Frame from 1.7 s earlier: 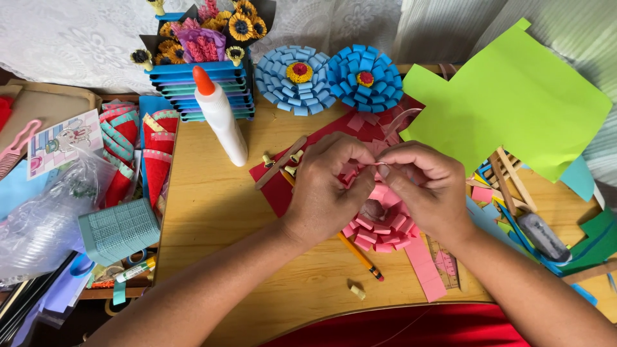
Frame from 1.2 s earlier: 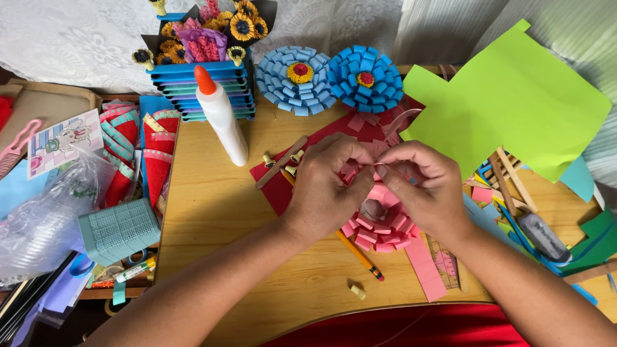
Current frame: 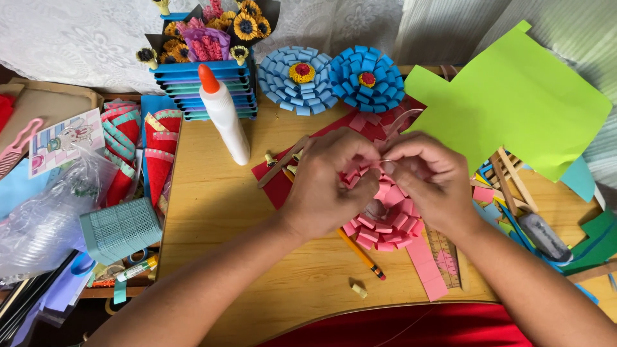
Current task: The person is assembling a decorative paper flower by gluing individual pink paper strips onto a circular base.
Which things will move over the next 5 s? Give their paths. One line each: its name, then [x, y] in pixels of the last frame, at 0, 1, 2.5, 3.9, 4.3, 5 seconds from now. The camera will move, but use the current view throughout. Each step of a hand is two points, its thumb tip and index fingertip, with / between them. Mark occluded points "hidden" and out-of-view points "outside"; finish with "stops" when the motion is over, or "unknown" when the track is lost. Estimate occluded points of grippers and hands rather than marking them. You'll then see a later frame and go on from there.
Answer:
small pink paper loop petal: [380, 163] [370, 170] [376, 191] [377, 192] hidden hidden
left hand: [373, 171]/[377, 162] [367, 170]/[375, 142] [367, 195]/[387, 190] [365, 196]/[368, 194] [369, 192]/[373, 195] [371, 186]/[370, 198]
right hand: [385, 164]/[388, 157] [390, 167]/[385, 163] [383, 201]/[384, 185] stops

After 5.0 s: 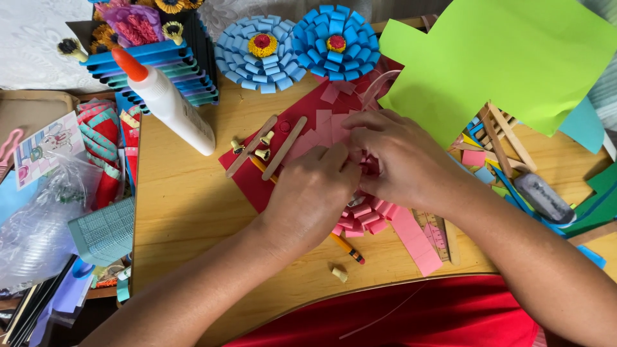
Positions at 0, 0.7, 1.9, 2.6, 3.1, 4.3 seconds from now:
left hand: [343, 166]/[343, 178] [339, 163]/[345, 166] [325, 163]/[331, 175] [327, 166]/[331, 172] [332, 173]/[332, 173] [334, 172]/[334, 182]
right hand: [362, 181]/[355, 160] [360, 177]/[353, 156] [362, 182]/[336, 127] [360, 180]/[338, 139] stops

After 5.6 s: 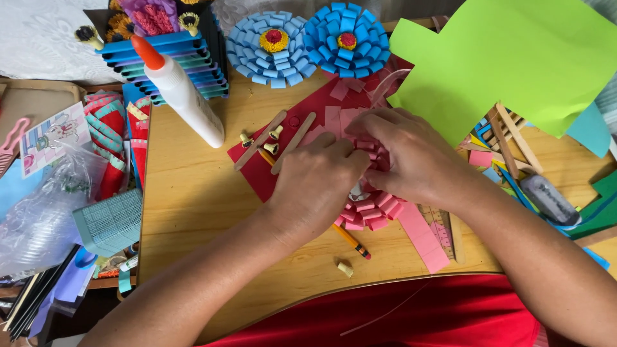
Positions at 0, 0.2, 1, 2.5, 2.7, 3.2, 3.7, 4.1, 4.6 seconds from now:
yellow pencil: [335, 227] [335, 227] [335, 227] [326, 221] [327, 183] [331, 74] [303, 60] [345, 121] [345, 121]
left hand: [347, 160]/[354, 168] [350, 160]/[357, 169] [338, 177]/[353, 196] [281, 195]/[286, 205] [271, 130]/[278, 143] [340, 126]/[355, 91] [291, 110]/[302, 101] [271, 122]/[285, 116] [275, 136]/[270, 135]
right hand: [370, 177]/[349, 135] [373, 178]/[350, 135] [355, 175]/[345, 127] [360, 176]/[349, 139] [359, 174]/[349, 141] [363, 176]/[347, 122] [360, 175]/[348, 138] [360, 174]/[347, 139] [365, 176]/[344, 134]

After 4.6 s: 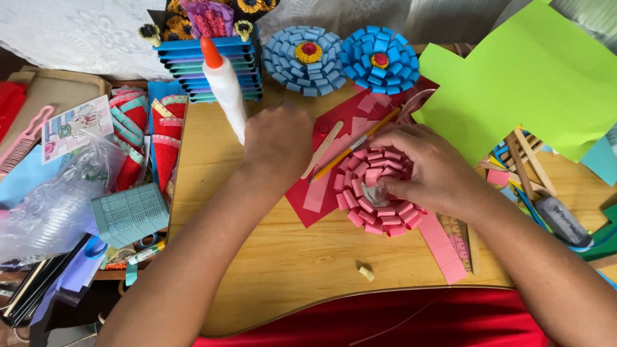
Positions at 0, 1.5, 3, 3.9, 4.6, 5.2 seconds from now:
left hand: [298, 141]/[293, 140] [373, 170]/[379, 165] [377, 168]/[384, 165] [374, 168]/[393, 159] [379, 170]/[393, 163] [377, 169]/[381, 170]
right hand: [384, 183]/[368, 143] [385, 180]/[375, 160] [389, 175]/[378, 175] [385, 179]/[368, 164] [383, 179]/[369, 167] [395, 163]/[381, 153]

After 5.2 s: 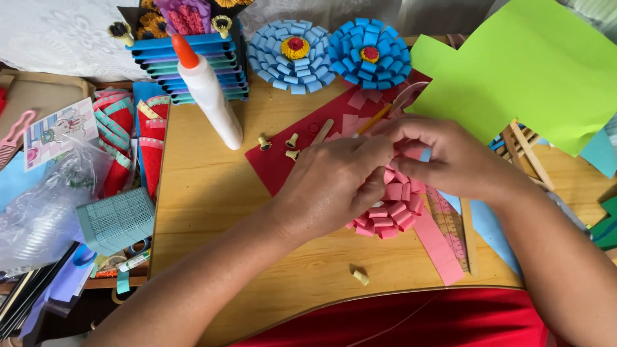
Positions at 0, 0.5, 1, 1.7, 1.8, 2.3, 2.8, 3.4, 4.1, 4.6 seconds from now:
left hand: [369, 167]/[372, 168] [369, 170]/[373, 177] [380, 172]/[380, 175] [363, 167]/[371, 161] [365, 168]/[369, 168] [371, 173]/[374, 173] [364, 165]/[373, 157] [365, 170]/[370, 169] [362, 162]/[364, 160] [361, 158]/[365, 156]
right hand: [388, 161]/[373, 150] [390, 167]/[370, 146] [394, 166]/[372, 147] [388, 168]/[383, 154] [390, 167]/[382, 154] [395, 168]/[384, 153] [390, 170]/[385, 152] [400, 158]/[385, 149] [400, 155]/[373, 165] [397, 162]/[384, 149]

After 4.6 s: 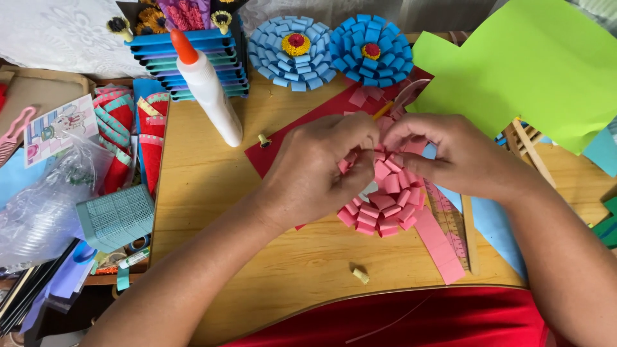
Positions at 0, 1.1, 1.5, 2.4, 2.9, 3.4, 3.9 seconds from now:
wooden popsicle stick: hidden [293, 191] [293, 218] stops
left hand: [362, 157]/[366, 155] [300, 160]/[302, 159] [297, 117]/[285, 127] [348, 138]/[374, 139] [323, 117]/[336, 113] [325, 132]/[340, 128] [329, 156]/[329, 134]
right hand: [398, 161]/[386, 147] [406, 145]/[390, 141] [411, 133]/[396, 118] [423, 116]/[401, 105] [406, 140]/[370, 128] [407, 135]/[372, 127] [403, 138]/[363, 127]

